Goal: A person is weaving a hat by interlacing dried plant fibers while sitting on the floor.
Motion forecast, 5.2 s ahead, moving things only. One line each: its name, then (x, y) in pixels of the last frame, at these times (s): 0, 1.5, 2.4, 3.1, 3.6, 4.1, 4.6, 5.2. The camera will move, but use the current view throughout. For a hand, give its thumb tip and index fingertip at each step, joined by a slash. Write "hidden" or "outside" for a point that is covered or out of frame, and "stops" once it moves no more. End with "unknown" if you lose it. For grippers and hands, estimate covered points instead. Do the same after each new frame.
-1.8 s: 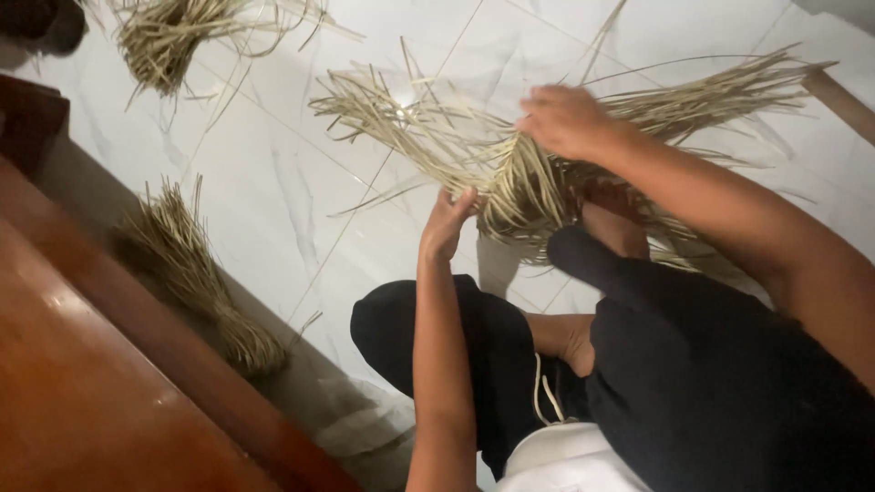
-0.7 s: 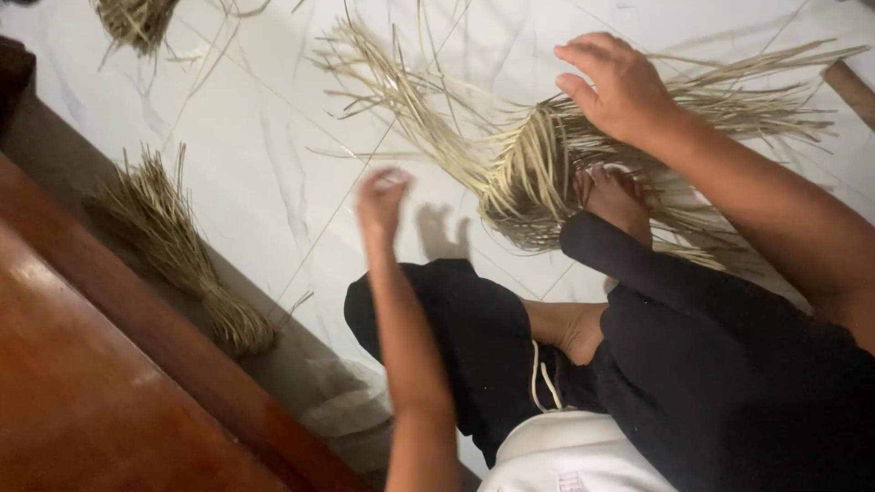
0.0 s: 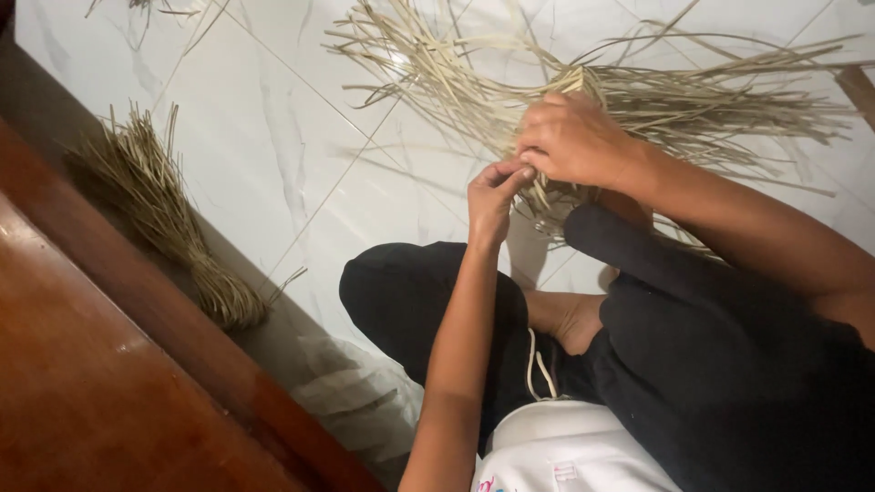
partly woven straw hat with loose fibers: (554, 148) (550, 141) (548, 138) (541, 143) stops
left hand: (527, 176)/(524, 172) (539, 176)/(536, 164) (539, 174)/(531, 164) (543, 168)/(537, 171) (534, 168)/(532, 164) (536, 176)/(531, 168) (530, 172)/(525, 164) (520, 166)/(520, 161)
right hand: (526, 155)/(528, 154) (532, 145)/(543, 142) (527, 151)/(551, 151) (533, 141)/(533, 138) (552, 137)/(570, 138) (526, 156)/(538, 151) (525, 155)/(539, 151) (549, 157)/(575, 154)

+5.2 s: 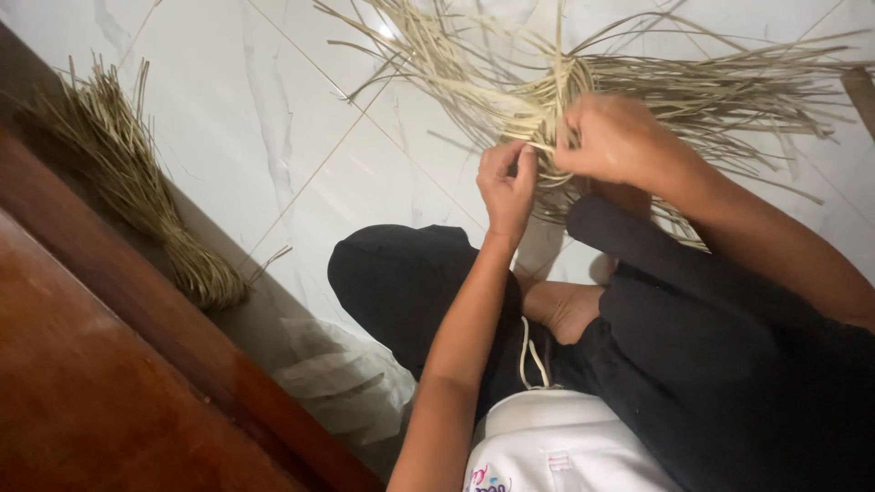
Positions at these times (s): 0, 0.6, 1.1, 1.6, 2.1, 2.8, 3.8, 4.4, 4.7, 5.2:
left hand: (529, 152)/(529, 146) (549, 161)/(549, 156) (547, 162)/(548, 155) (544, 152)/(542, 151) (544, 156)/(547, 153) (548, 164)/(539, 167) (527, 150)/(531, 148) (549, 164)/(545, 160) (550, 166)/(550, 153) (542, 155)/(539, 160)
right hand: (561, 144)/(587, 142) (532, 133)/(549, 124) (543, 124)/(554, 117) (540, 111)/(543, 103) (548, 122)/(561, 102) (526, 147)/(552, 140) (554, 157)/(577, 147) (535, 140)/(558, 135) (544, 131)/(566, 127) (544, 148)/(560, 146)

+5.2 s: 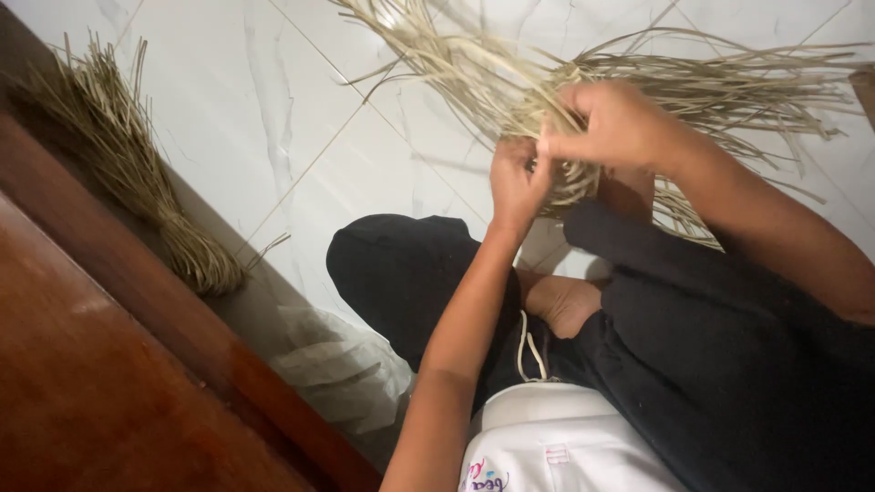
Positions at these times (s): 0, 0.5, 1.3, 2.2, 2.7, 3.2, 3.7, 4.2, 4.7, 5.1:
left hand: (550, 147)/(547, 152) (558, 154)/(558, 151) (539, 145)/(544, 146) (553, 159)/(546, 154) (568, 162)/(556, 160) (559, 157)/(554, 150) (553, 156)/(543, 148) (559, 155)/(540, 160) (557, 155)/(551, 145) (541, 144)/(541, 147)
right hand: (554, 140)/(569, 138) (566, 102)/(584, 100) (566, 136)/(585, 131) (538, 145)/(564, 130) (536, 125)/(558, 122) (558, 121)/(567, 111) (559, 143)/(568, 126) (563, 139)/(585, 129) (560, 107)/(578, 95) (566, 173)/(595, 154)

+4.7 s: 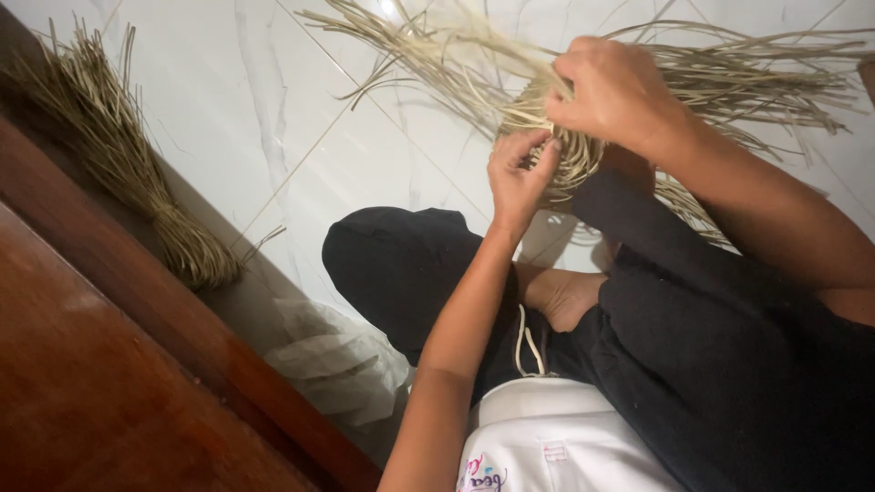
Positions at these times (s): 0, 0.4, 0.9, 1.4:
left hand: (555, 148)/(549, 137) (539, 137)/(539, 139) (565, 155)/(561, 140) (555, 157)/(544, 145)
right hand: (558, 98)/(577, 85) (564, 166)/(594, 147) (547, 137)/(552, 112) (550, 146)/(563, 125)

